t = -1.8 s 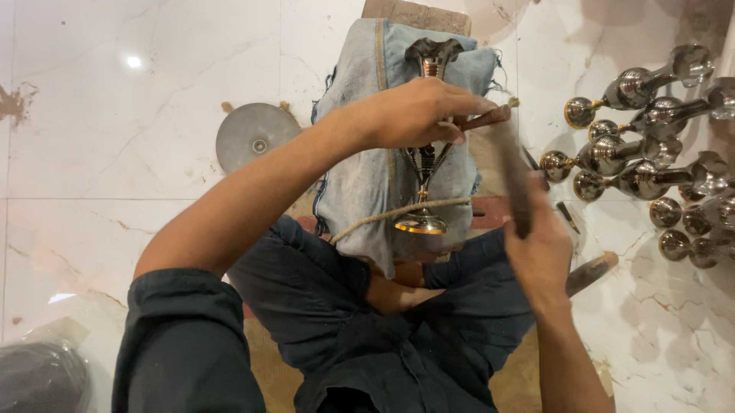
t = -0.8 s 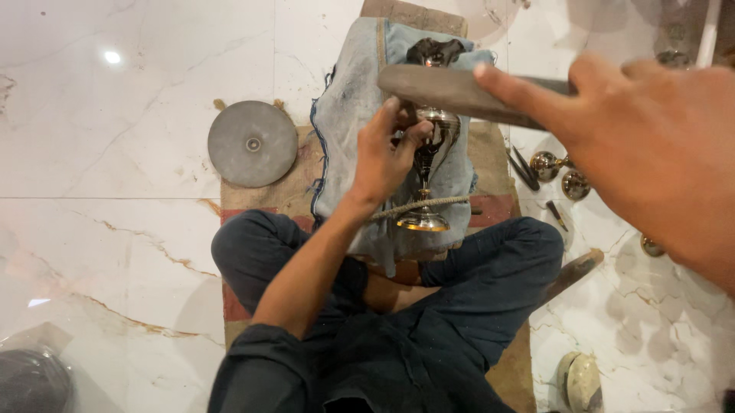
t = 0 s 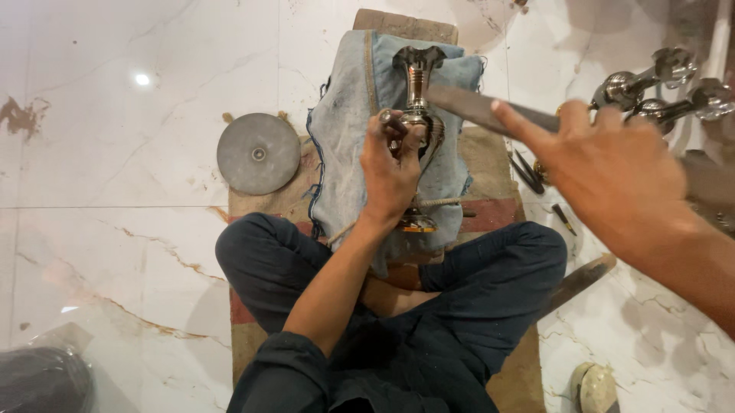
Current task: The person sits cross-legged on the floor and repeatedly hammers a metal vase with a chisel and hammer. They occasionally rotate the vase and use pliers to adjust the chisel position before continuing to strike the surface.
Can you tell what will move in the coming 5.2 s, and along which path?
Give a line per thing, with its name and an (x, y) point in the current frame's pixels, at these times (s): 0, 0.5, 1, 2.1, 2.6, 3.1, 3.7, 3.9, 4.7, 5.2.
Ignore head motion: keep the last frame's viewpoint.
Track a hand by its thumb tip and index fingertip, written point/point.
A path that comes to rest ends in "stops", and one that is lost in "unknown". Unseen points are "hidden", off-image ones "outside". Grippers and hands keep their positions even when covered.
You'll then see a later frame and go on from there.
metal chisel: (395, 124) (395, 113) (429, 118) (353, 145) (373, 110) (457, 114) (458, 118) (466, 133) (460, 111) (435, 97)
long wooden hammer stick: (557, 135) (536, 104) (542, 140) (502, 222) (492, 206) (540, 196) (564, 153) (548, 196) (604, 123) (603, 102)
left hand: (420, 129)/(399, 114) (413, 124)/(400, 109) (428, 130)/(438, 98) (381, 147)/(363, 126) (401, 124)/(390, 91) (439, 133)/(474, 97) (445, 136)/(473, 106) (447, 147)/(481, 126) (448, 132)/(476, 96) (444, 120)/(445, 83)
right hand: (573, 147)/(503, 104) (559, 116)/(478, 67) (543, 153)/(540, 88) (447, 243)/(478, 215) (452, 224)/(495, 186) (504, 208)/(547, 179) (527, 173)/(576, 115) (503, 214)/(551, 172) (550, 152)/(612, 92) (575, 127)/(581, 33)

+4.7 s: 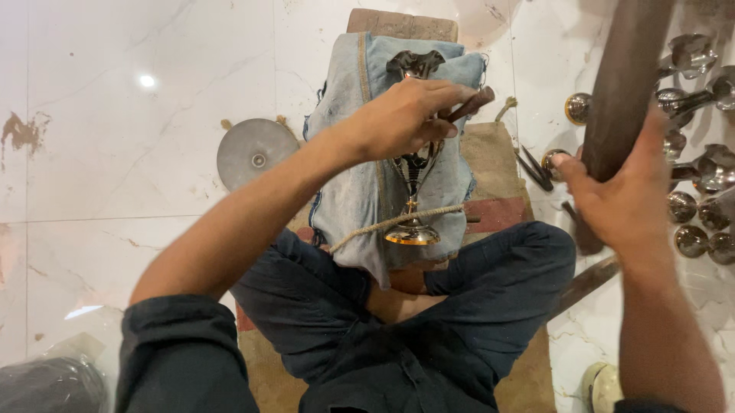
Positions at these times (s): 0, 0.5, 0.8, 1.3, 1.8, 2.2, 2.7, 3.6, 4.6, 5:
metal chisel: (462, 110) (435, 97) (469, 112) (476, 130) (484, 122) (448, 106) (386, 118) (366, 151) (453, 107) (472, 132)
long wooden hammer stick: (614, 120) (613, 100) (593, 150) (566, 194) (649, 195) (629, 101) (471, 66) (503, 201) (583, 129) (565, 190)
shiny metal vase with fluted rim: (415, 153) (415, 153) (415, 153) (415, 153) (415, 153) (415, 153) (415, 153) (404, 137) (415, 150) (415, 150)
left hand: (450, 133)/(478, 94) (445, 120)/(445, 82) (459, 138)/(484, 101) (466, 145)/(496, 111) (467, 141)/(502, 112) (452, 130)/(458, 95) (414, 124)/(395, 114) (400, 157)/(377, 135) (452, 135)/(467, 95) (461, 146)/(494, 111)
right hand: (557, 152)/(624, 87) (583, 126)/(588, 28) (580, 180)/(607, 109) (548, 215)/(591, 170) (597, 189)/(692, 158) (573, 139)/(614, 60) (513, 51)/(397, 10) (467, 226)/(493, 195) (575, 161)/(571, 85) (558, 208)/(615, 166)

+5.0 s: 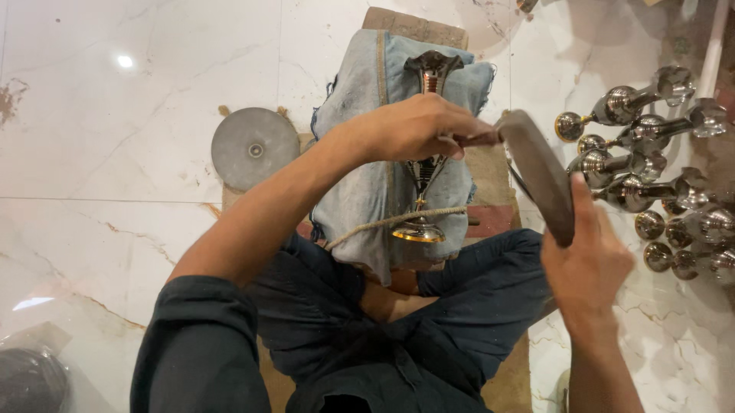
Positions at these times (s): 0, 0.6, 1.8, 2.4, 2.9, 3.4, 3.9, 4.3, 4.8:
metal chisel: (473, 139) (463, 118) (405, 120) (464, 125) (452, 106) (440, 108) (421, 113) (392, 136) (395, 165)
long wooden hammer stick: (555, 201) (563, 166) (487, 92) (625, 147) (565, 214) (647, 121) (538, 98) (462, 96) (532, 127)
left hand: (461, 151)/(496, 120) (456, 139)/(483, 101) (428, 127)/(415, 116) (458, 147)/(479, 110) (456, 131)/(484, 100) (445, 130)/(455, 93) (437, 131)/(430, 104) (417, 137)/(401, 129) (410, 150)/(406, 145)
right hand: (546, 217)/(603, 181) (558, 183)/(617, 128) (538, 104)/(450, 31) (588, 185)/(603, 125) (531, 231)/(590, 191) (573, 140)/(635, 91) (556, 120)/(518, 39) (502, 103)/(387, 41) (476, 159)/(383, 108)

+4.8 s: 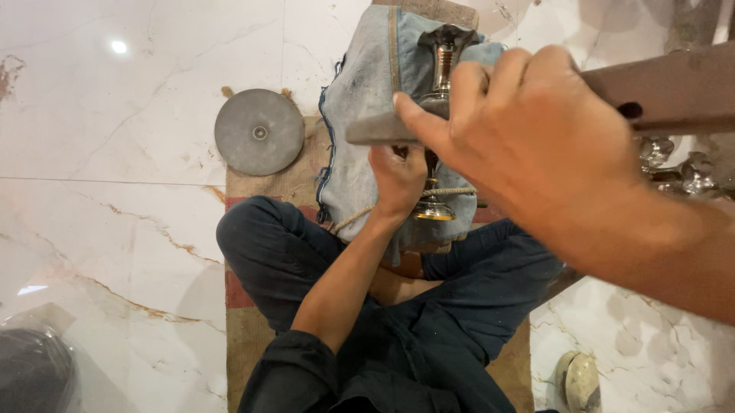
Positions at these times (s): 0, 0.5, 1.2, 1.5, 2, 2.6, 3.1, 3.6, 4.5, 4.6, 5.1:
metal chisel: (400, 150) (410, 116) (471, 125) (467, 128) (469, 164) (471, 145) (402, 90) (409, 126) (363, 160) (362, 160) (458, 122)
long wooden hammer stick: (546, 106) (515, 90) (600, 168) (615, 209) (510, 220) (598, 216) (537, 183) (555, 147) (447, 218) (442, 219) (486, 188)
shiny metal vase with fluted rim: (439, 120) (439, 120) (439, 120) (439, 120) (439, 120) (439, 120) (439, 120) (439, 120) (422, 128) (425, 127) (431, 127)
left hand: (415, 134)/(412, 130) (434, 121)/(422, 115) (459, 140)/(477, 118) (451, 148)/(475, 126) (455, 162)/(483, 158) (454, 155)/(491, 136) (427, 108)/(416, 70) (426, 129)/(423, 107) (383, 158)/(363, 142) (384, 161)/(363, 145) (443, 142)/(479, 107)
right hand: (486, 140)/(394, 86) (567, 105)/(477, 62) (551, 190)/(599, 154) (546, 213)/(625, 193) (505, 230)/(549, 215) (517, 215)/(565, 205) (514, 206)/(550, 153) (549, 159)/(536, 92) (406, 239)/(440, 199) (404, 244)/(437, 205) (478, 213)/(496, 156)

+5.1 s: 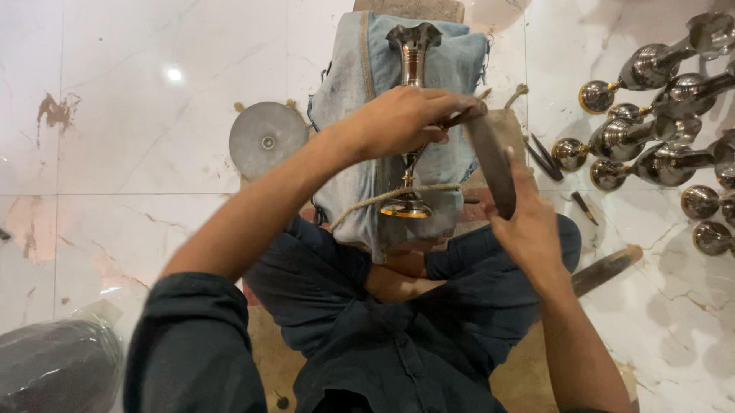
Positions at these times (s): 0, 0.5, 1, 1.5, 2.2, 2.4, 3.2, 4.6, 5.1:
metal chisel: (457, 117) (458, 137) (442, 119) (393, 121) (406, 120) (427, 122) (367, 156) (427, 110) (410, 114)
long wooden hammer stick: (497, 184) (582, 185) (569, 167) (525, 144) (548, 137) (551, 153) (451, 217) (613, 76) (539, 111)
left hand: (443, 139)/(477, 101) (446, 148)/(483, 127) (438, 140)/(454, 107) (417, 126)/(395, 106) (422, 130)/(417, 111) (434, 135)/(441, 107) (392, 159)/(372, 140) (443, 127)/(440, 96) (431, 120)/(418, 104)
right hand: (491, 210)/(506, 150) (514, 203)/(565, 172) (548, 174)/(597, 127) (550, 169)/(513, 106) (551, 156)/(512, 90) (548, 170)/(540, 105) (414, 242)/(448, 198) (573, 113)/outside (581, 128)/(495, 72)

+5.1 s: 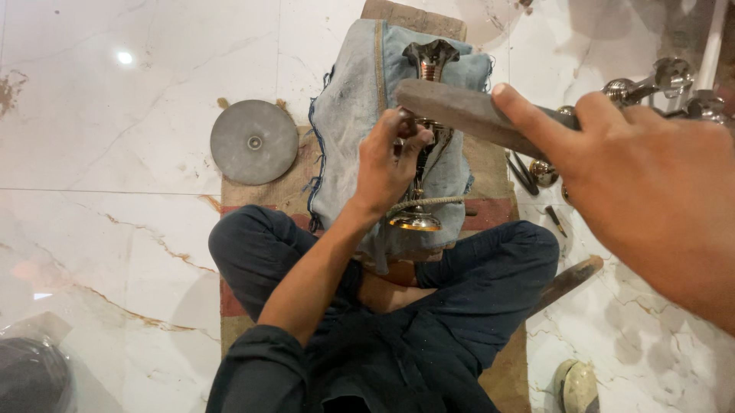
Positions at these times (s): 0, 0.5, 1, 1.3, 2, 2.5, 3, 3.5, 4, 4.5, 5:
metal chisel: (405, 124) (384, 136) (394, 131) (392, 130) (443, 121) (461, 120) (455, 107) (407, 118) (390, 128) (391, 125) (394, 113)
long wooden hammer stick: (540, 132) (497, 103) (518, 115) (519, 127) (518, 182) (553, 188) (622, 113) (525, 86) (559, 120) (489, 95) (543, 68)
left hand: (425, 131)/(413, 115) (409, 135)/(387, 126) (415, 132)/(404, 124) (415, 135)/(406, 114) (433, 134)/(455, 104) (442, 136)/(477, 108) (451, 127)/(469, 88) (429, 128)/(416, 112) (416, 126)/(396, 118) (417, 123)/(399, 115) (418, 122)/(402, 106)
right hand: (577, 151)/(502, 92) (510, 115)/(452, 51) (544, 128)/(480, 85) (529, 146)/(479, 75) (515, 211)/(535, 159) (521, 189)/(555, 172) (572, 152)/(622, 91) (563, 99)/(487, 35) (581, 140)/(504, 82) (510, 105)/(425, 27) (513, 99)/outside

